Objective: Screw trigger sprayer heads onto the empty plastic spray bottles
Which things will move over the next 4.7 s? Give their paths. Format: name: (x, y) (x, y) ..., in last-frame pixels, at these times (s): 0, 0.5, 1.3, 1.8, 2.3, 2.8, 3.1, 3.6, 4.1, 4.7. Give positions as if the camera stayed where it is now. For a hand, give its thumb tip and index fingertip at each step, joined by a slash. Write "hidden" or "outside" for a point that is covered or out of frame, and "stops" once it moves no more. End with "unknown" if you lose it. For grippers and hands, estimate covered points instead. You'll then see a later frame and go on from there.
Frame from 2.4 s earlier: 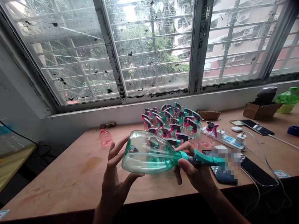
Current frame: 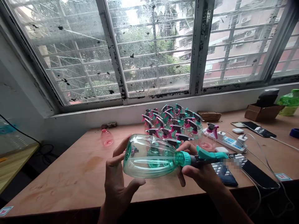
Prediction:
clear green plastic bottle: (150, 157) (153, 161) (150, 168) (152, 172) (153, 168) (152, 164) (153, 168) (154, 174) stops
teal and gray trigger sprayer head: (205, 158) (215, 176) (217, 183) (230, 194) (227, 184) (220, 181) (226, 182) (228, 180) (229, 181) (226, 178)
left hand: (142, 177)/(129, 156) (143, 194)/(125, 141) (145, 183)/(121, 150) (151, 191)/(125, 146) (161, 196)/(134, 142) (159, 189)/(120, 141) (159, 194)/(129, 143) (161, 202)/(130, 145) (157, 198)/(128, 149) (150, 189)/(118, 153)
right hand: (180, 167)/(178, 155) (178, 172)/(182, 160) (177, 184)/(181, 166) (182, 189)/(185, 169) (184, 182)/(186, 164) (180, 182)/(184, 164) (184, 187)/(185, 165) (186, 184)/(187, 165) (187, 188)/(189, 167) (189, 189)/(188, 167)

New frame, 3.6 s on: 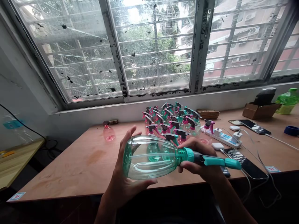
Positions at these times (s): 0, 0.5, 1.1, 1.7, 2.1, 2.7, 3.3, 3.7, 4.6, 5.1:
teal and gray trigger sprayer head: (212, 161) (213, 161) (211, 159) (206, 160) (207, 159) (206, 163) (206, 159) (206, 159) (205, 154) (203, 153)
left hand: (157, 179)/(131, 133) (154, 178)/(129, 136) (148, 172)/(121, 139) (149, 177)/(122, 138) (149, 176)/(121, 138) (149, 178)/(125, 135) (149, 174)/(125, 135) (149, 173)/(125, 133) (147, 173)/(124, 136) (144, 169)/(121, 139)
right hand: (179, 165)/(180, 151) (179, 169)/(182, 152) (180, 169)/(180, 152) (175, 169)/(177, 153) (176, 167)/(177, 152) (174, 170)/(177, 153) (176, 167)/(178, 152) (174, 166)/(176, 151) (176, 162)/(177, 151) (176, 160)/(176, 150)

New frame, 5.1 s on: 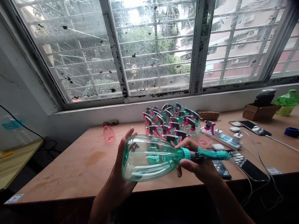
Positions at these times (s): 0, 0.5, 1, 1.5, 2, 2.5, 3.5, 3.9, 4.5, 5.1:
teal and gray trigger sprayer head: (206, 155) (207, 157) (208, 159) (208, 162) stops
left hand: (145, 171)/(122, 140) (144, 170)/(121, 141) (148, 175)/(120, 140) (147, 174)/(121, 139) (145, 175)/(121, 140) (147, 174)/(120, 139) (150, 180)/(121, 139) (147, 176)/(120, 142) (149, 176)/(120, 139) (151, 183)/(120, 138)
right hand: (178, 162)/(177, 151) (179, 164)/(177, 153) (177, 165)/(178, 153) (177, 170)/(178, 155) (177, 168)/(178, 155) (178, 170)/(179, 155) (176, 169)/(179, 155) (176, 167)/(179, 154) (177, 169)/(180, 155) (177, 169)/(180, 155)

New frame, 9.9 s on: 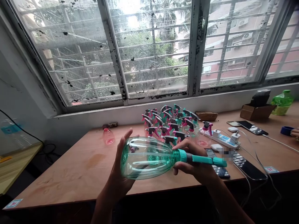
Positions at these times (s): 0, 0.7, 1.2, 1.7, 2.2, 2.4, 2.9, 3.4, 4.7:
left hand: (145, 169)/(122, 139) (151, 181)/(125, 137) (152, 182)/(123, 138) (152, 183)/(125, 137) (150, 180)/(125, 137) (145, 172)/(122, 142) (146, 172)/(121, 140) (149, 178)/(122, 138) (146, 175)/(129, 137)

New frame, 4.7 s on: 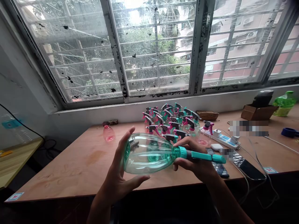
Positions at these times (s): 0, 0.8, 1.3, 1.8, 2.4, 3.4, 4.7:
clear green plastic bottle: (149, 153) (141, 151) (141, 150) (143, 146) (140, 146) (143, 145) (143, 144)
teal and gray trigger sprayer head: (201, 156) (182, 157) (176, 159) (180, 152) (175, 152) (183, 155) (183, 154)
left hand: (147, 172)/(130, 135) (113, 165)/(119, 132) (123, 140)/(132, 137) (130, 148)/(134, 133) (135, 143)/(132, 132) (137, 147)/(134, 130) (145, 154)/(135, 134)
right hand: (174, 163)/(176, 150) (161, 160)/(163, 152) (156, 160)/(159, 150) (159, 154)/(162, 149) (156, 152)/(159, 149) (160, 154)/(164, 148) (163, 154)/(166, 144)

